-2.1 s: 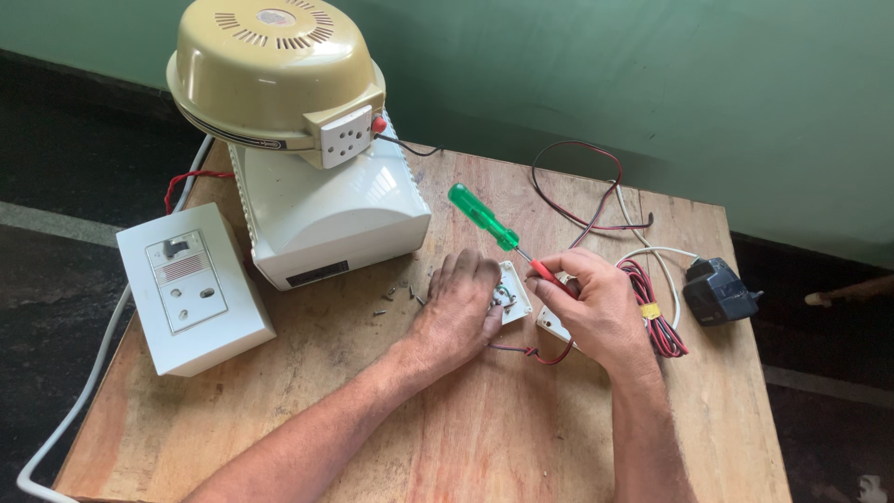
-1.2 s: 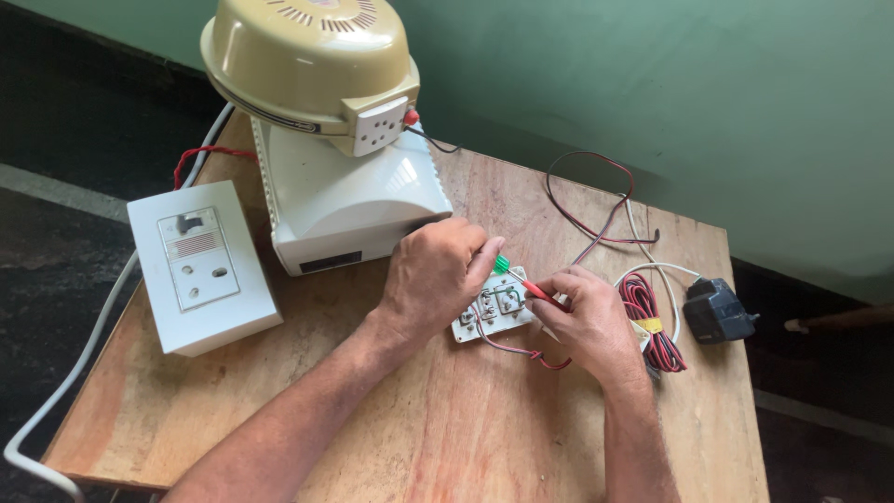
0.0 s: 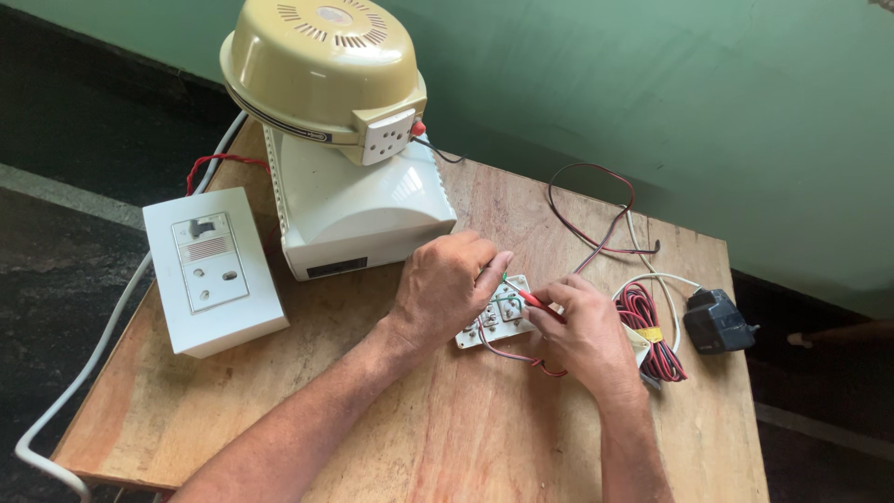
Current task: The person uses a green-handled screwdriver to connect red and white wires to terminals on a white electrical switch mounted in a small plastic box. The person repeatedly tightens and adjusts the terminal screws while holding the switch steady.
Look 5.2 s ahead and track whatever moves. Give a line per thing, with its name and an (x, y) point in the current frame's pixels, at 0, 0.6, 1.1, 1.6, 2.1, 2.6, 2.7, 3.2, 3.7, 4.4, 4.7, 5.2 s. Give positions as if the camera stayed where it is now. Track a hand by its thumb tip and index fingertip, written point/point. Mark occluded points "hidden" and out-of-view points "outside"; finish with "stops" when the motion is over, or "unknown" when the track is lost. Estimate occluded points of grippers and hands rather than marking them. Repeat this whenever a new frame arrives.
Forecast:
green-handled screwdriver: (514, 288) (618, 234) (603, 244) (565, 268) (533, 281) stops
white electrical switch plate: (496, 313) (520, 311) (533, 316) (516, 321) (509, 310) (498, 308) (499, 307) (503, 307) (511, 314) stops
left hand: (506, 257)/(491, 267) (523, 326)/(535, 315) (532, 324)/(534, 314) (532, 276)/(532, 290) (499, 293)/(494, 275) (491, 364)/(476, 274) (490, 362)/(475, 281) (512, 323)/(502, 296) (508, 294)/(499, 287) stops
right hand: (529, 310)/(534, 299) (616, 260)/(617, 258) (583, 263)/(590, 273) (545, 295)/(551, 281) (544, 311)/(545, 301) (539, 313)/(540, 300) (537, 313)/(539, 300) (536, 315)/(538, 302) (535, 316)/(540, 304) (543, 313)/(546, 303) (540, 312)/(547, 307) (533, 308)/(542, 299)

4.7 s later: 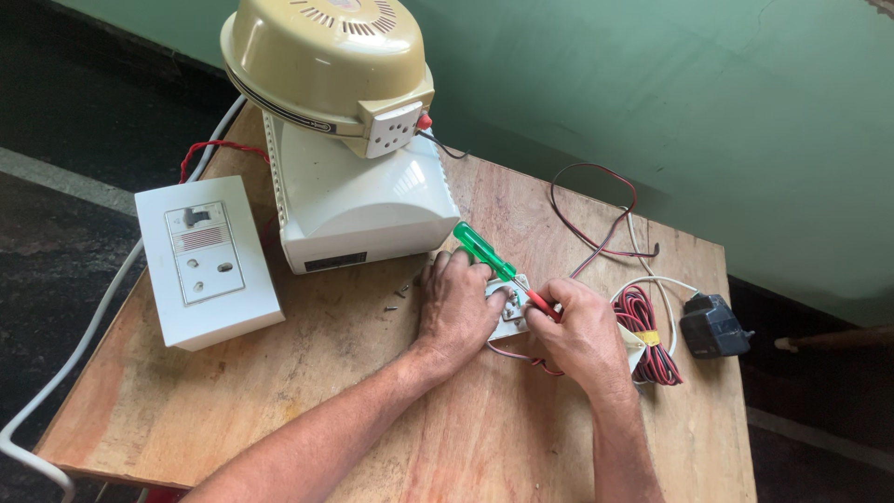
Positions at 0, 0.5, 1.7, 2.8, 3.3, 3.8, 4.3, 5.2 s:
green-handled screwdriver: (515, 281) (521, 281) (589, 240) (565, 264) (556, 265) (555, 278) (547, 280) (539, 277)
white electrical switch plate: (507, 309) (507, 310) (521, 317) (521, 317) (521, 317) (508, 286) (500, 286) (494, 286)
small open white plastic box: (629, 345) (629, 345) (595, 340) (570, 329) stops
left hand: (504, 294)/(490, 280) (504, 292)/(494, 280) (530, 308)/(528, 290) (538, 287)/(540, 288) (524, 276)/(525, 258) (519, 322)/(520, 290) stops
right hand: (533, 312)/(540, 307) (526, 308)/(536, 299) (582, 270)/(611, 237) (552, 297)/(543, 288) (541, 299)/(539, 288) (555, 304)/(553, 293) (549, 303)/(551, 291) (541, 300)/(548, 292)

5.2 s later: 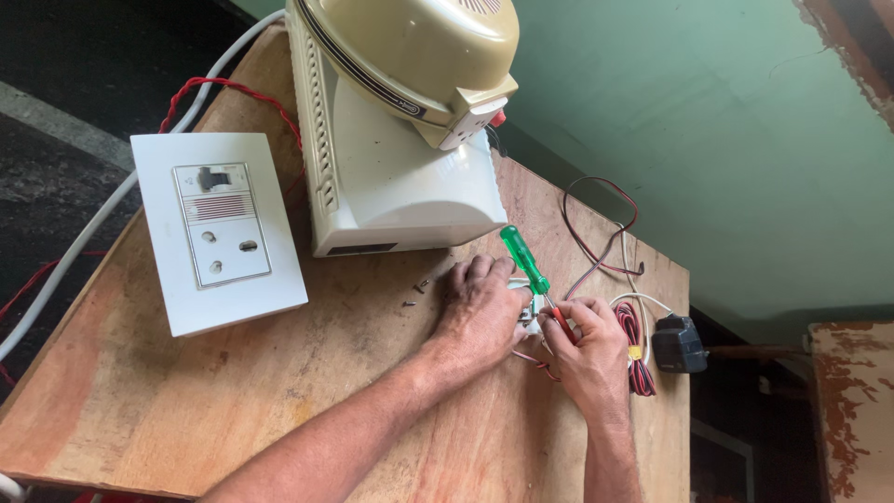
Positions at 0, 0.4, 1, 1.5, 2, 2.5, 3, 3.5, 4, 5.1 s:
green-handled screwdriver: (545, 295) (543, 294) (540, 295) (540, 296) (605, 279) (743, 305) (729, 305) (721, 303) (716, 302) (701, 305)
white electrical switch plate: (524, 307) (523, 306) (521, 307) (520, 308) (521, 311) (535, 316) stops
right hand: (545, 319)/(550, 311) (543, 316)/(550, 310) (543, 320)/(548, 314) (542, 318)/(549, 317) (592, 299)/(597, 313) (702, 308)/(710, 298) (685, 305)/(688, 294) (675, 303)/(679, 293) (670, 301)/(677, 298) (649, 305)/(653, 299)

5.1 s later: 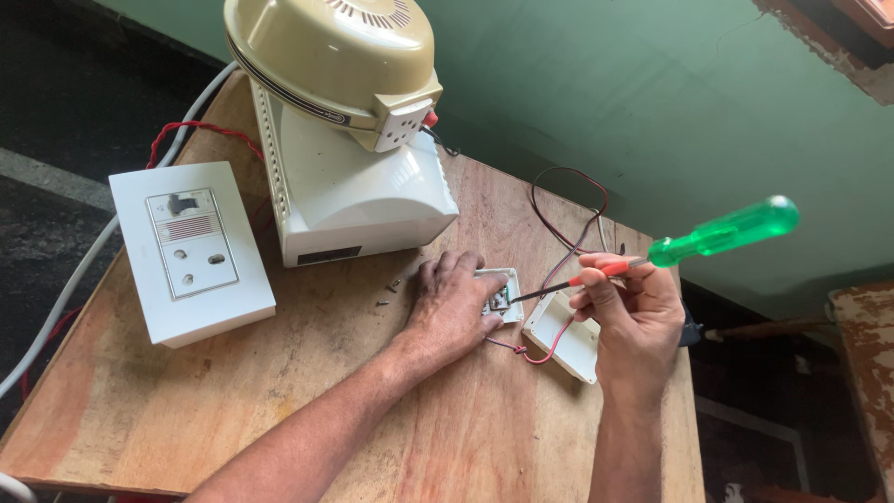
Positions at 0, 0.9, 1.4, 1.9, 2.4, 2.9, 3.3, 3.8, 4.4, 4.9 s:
green-handled screwdriver: (641, 260) (636, 264) (644, 263) (640, 296) (645, 269) (634, 254) (632, 267) (635, 267) stops
right hand: (593, 268)/(599, 262) (580, 272)/(583, 269) (576, 267)/(594, 261) (597, 252)/(665, 210) (641, 244)/(755, 199) (680, 243)/(785, 209) (733, 254)/(767, 240) (715, 263)/(772, 244) (706, 265)/(767, 243) (718, 261)/(785, 245)

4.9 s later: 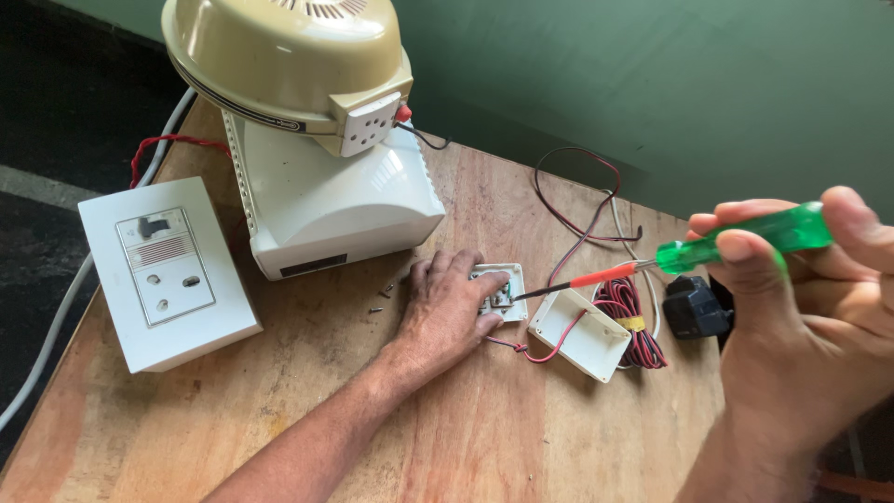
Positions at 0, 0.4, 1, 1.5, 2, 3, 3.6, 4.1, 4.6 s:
green-handled screwdriver: (648, 261) (656, 276) (636, 272) (632, 267) (610, 243) (620, 243) (634, 273) (619, 393) (680, 424)
left hand: (499, 323)/(504, 280) (497, 324)/(504, 272) (500, 324)/(502, 276) (500, 323)/(502, 274) (498, 323)/(498, 277) (499, 322)/(501, 275) (465, 333)/(448, 260) (463, 336)/(463, 272) (464, 337)/(459, 270)
right hand: (736, 248)/(819, 223) (720, 258)/(837, 242) (693, 251)/(802, 249) (682, 243)/(785, 239) (683, 214)/(745, 199) (684, 204)/(746, 197) (670, 268)/(790, 256) (687, 459)/(680, 411) (707, 385)/(711, 354)

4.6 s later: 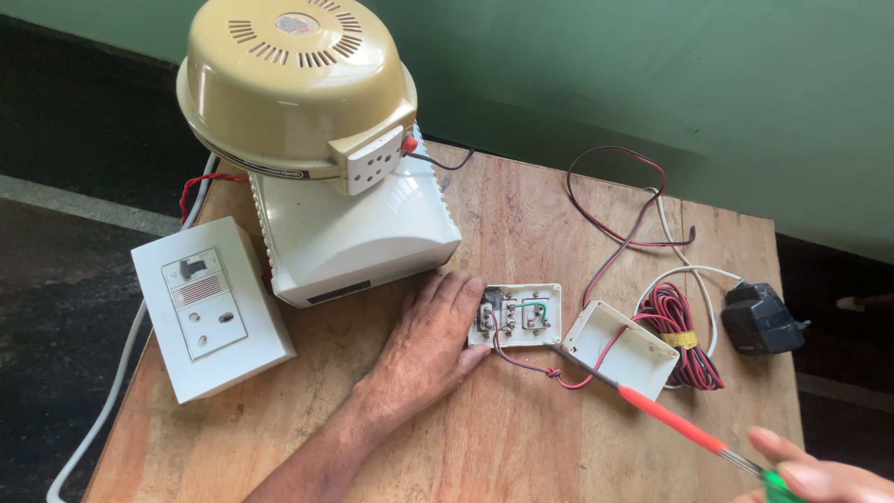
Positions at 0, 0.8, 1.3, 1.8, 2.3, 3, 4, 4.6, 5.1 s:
green-handled screwdriver: (733, 457) (589, 346) (573, 340) (575, 340) (573, 338) (567, 291) (550, 278) (613, 236) (666, 320)
right hand: (770, 414)/(778, 377) (515, 342)/(515, 298) (509, 339)/(515, 303) (516, 330)/(520, 304) (517, 332)/(521, 302) (517, 300)/(523, 263) (524, 310)/(525, 299) (559, 232)/(592, 175) outside/(762, 280)

